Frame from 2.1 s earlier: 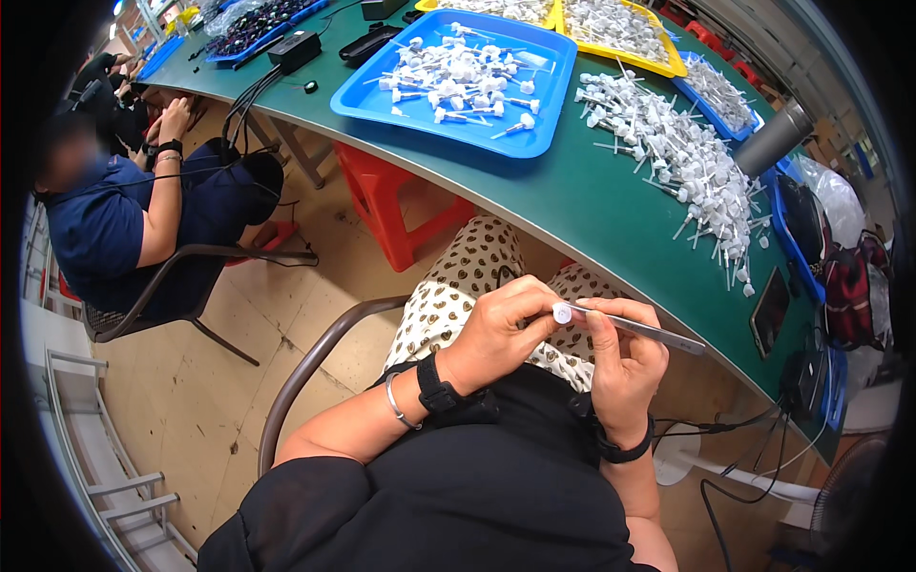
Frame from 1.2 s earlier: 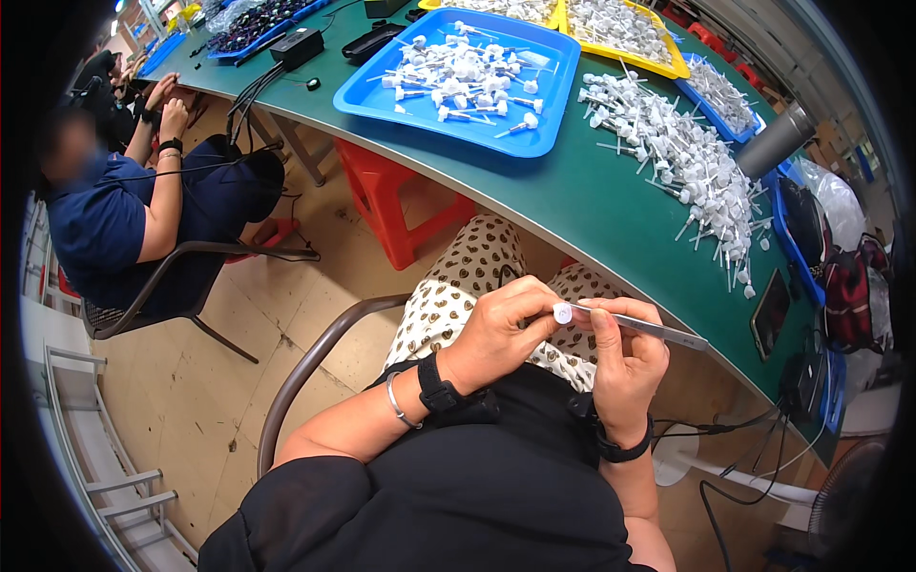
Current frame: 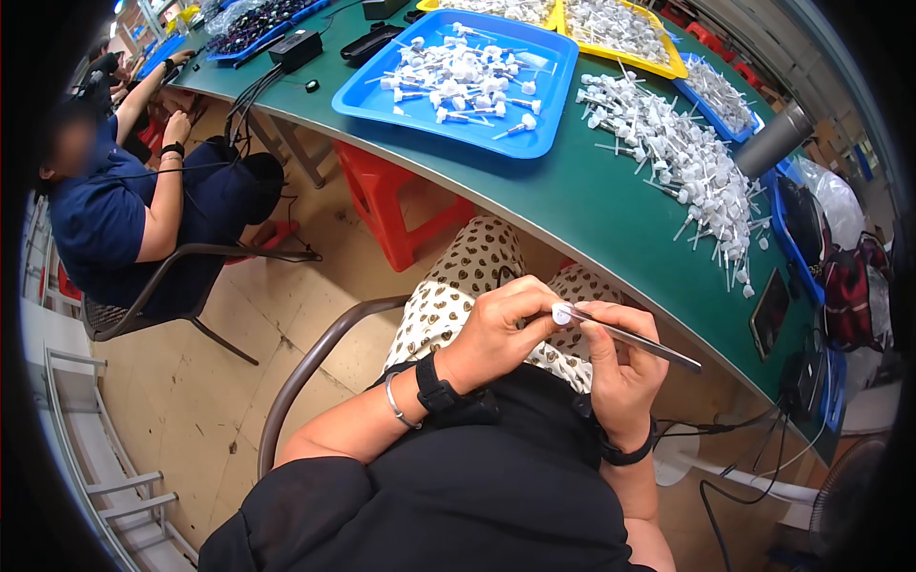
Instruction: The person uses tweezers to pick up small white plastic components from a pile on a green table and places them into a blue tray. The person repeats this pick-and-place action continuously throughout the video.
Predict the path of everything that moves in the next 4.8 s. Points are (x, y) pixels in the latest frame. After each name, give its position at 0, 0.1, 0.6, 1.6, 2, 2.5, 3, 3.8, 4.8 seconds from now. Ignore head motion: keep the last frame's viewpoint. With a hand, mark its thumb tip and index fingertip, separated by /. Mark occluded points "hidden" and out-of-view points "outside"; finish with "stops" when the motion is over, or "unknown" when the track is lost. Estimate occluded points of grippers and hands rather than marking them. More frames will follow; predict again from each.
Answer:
metal tweezers: (635, 339) (633, 337) (633, 335) (644, 331) (669, 325) (725, 323) (739, 320) (653, 325) (667, 321)
white plastic component with stem: (563, 313) (562, 313) (561, 313) (552, 305) (544, 283) hidden hidden hidden hidden
left hand: (561, 317)/(567, 310) (560, 318)/(567, 310) (558, 318)/(565, 310) (553, 315)/(562, 308) (548, 288)/(560, 279) (525, 100)/(535, 68) (633, 152)/(632, 151) (564, 309)/(575, 305) (572, 293)/(584, 310)
right hand: (586, 324)/(595, 312) (584, 322)/(593, 312) (583, 321)/(591, 311) (593, 322)/(603, 308) (634, 312)/(640, 298) (703, 307)/(708, 294) (720, 303)/(720, 289) (618, 315)/(623, 297) (634, 310)/(642, 295)

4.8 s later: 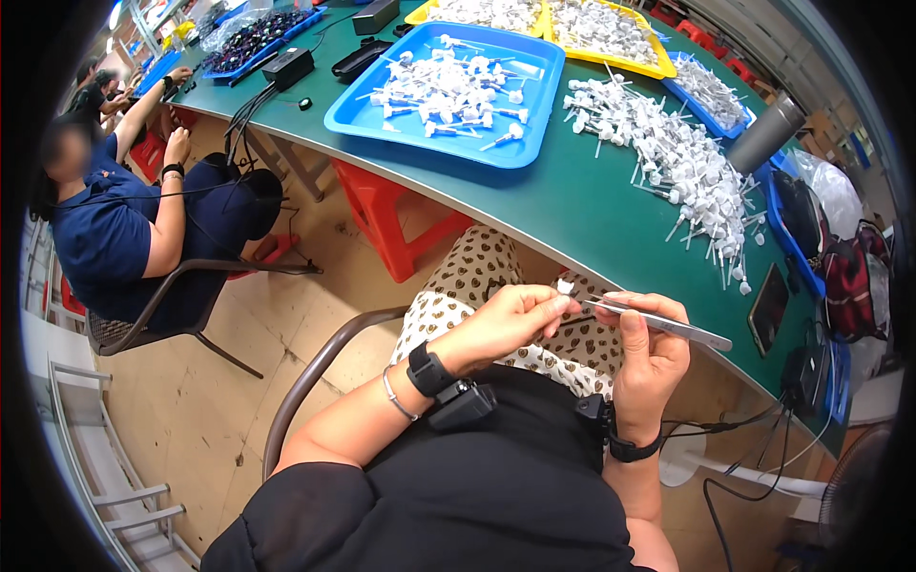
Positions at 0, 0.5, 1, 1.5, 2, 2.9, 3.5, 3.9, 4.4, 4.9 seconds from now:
metal tweezers: (658, 322) (662, 321) (679, 320) (638, 332) (630, 333) (636, 321) stops
white plastic component with stem: (565, 287) (564, 272) (564, 276) (556, 303) (557, 310) stops
left hand: (564, 298)/(578, 314) (562, 271)/(575, 295) (568, 287)/(575, 302) (560, 311)/(569, 301) (558, 316)/(566, 306) stops
right hand: (624, 313)/(632, 297) (631, 310)/(637, 295) (649, 308)/(653, 293) (589, 320)/(595, 306) (582, 319)/(586, 308) (600, 313)/(598, 301) (595, 312)/(595, 303) (595, 312)/(594, 303) (584, 316)/(585, 311) (589, 318)/(593, 306)

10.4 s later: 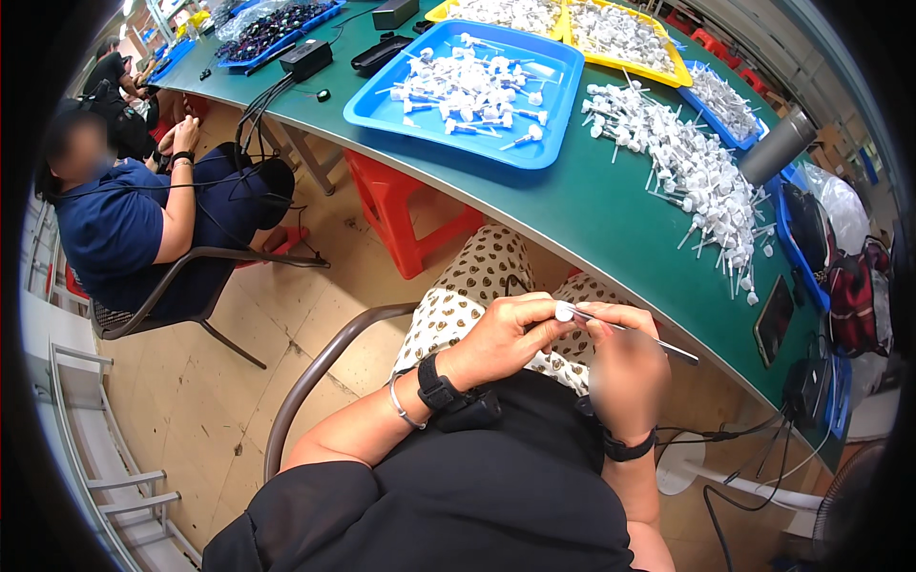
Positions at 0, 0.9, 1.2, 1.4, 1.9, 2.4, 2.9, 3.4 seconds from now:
metal tweezers: (635, 335) (720, 324) (739, 328) (743, 324) (720, 327) (650, 334) stops
white plastic component with stem: hidden hidden hidden hidden (665, 182) (565, 296) (567, 312) (566, 309)
left hand: (566, 325)/(579, 318) (526, 106)/(532, 70) (656, 173)/(664, 167) (662, 175)/(665, 170) (662, 198)/(651, 196) (569, 310)/(572, 302) (566, 319)/(562, 312) (564, 316)/(567, 309)
right hand: (589, 323)/(595, 313) (699, 309)/(702, 296) (722, 312)/(718, 299) (727, 309)/(722, 295) (700, 312)/(698, 299) (616, 323)/(621, 307) (594, 324)/(596, 312) (610, 321)/(610, 311)

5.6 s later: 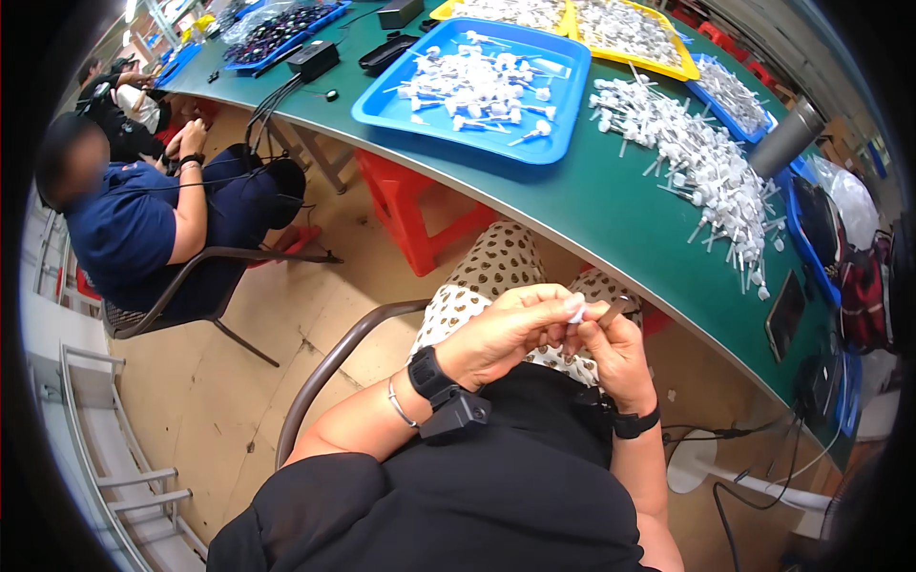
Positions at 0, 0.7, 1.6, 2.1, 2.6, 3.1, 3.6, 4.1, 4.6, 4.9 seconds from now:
metal tweezers: (610, 315) (656, 316) (664, 335) (648, 340) stops
left hand: (571, 296)/(581, 317) (572, 311)/(577, 303) (571, 321)/(580, 306) stops
right hand: (579, 326)/(569, 316) (665, 320)/(628, 293) (624, 326)/(629, 299) (600, 324)/(606, 307) (602, 322)/(605, 307) (607, 318)/(608, 308) (609, 316)/(608, 309) (601, 323)/(601, 316) stops

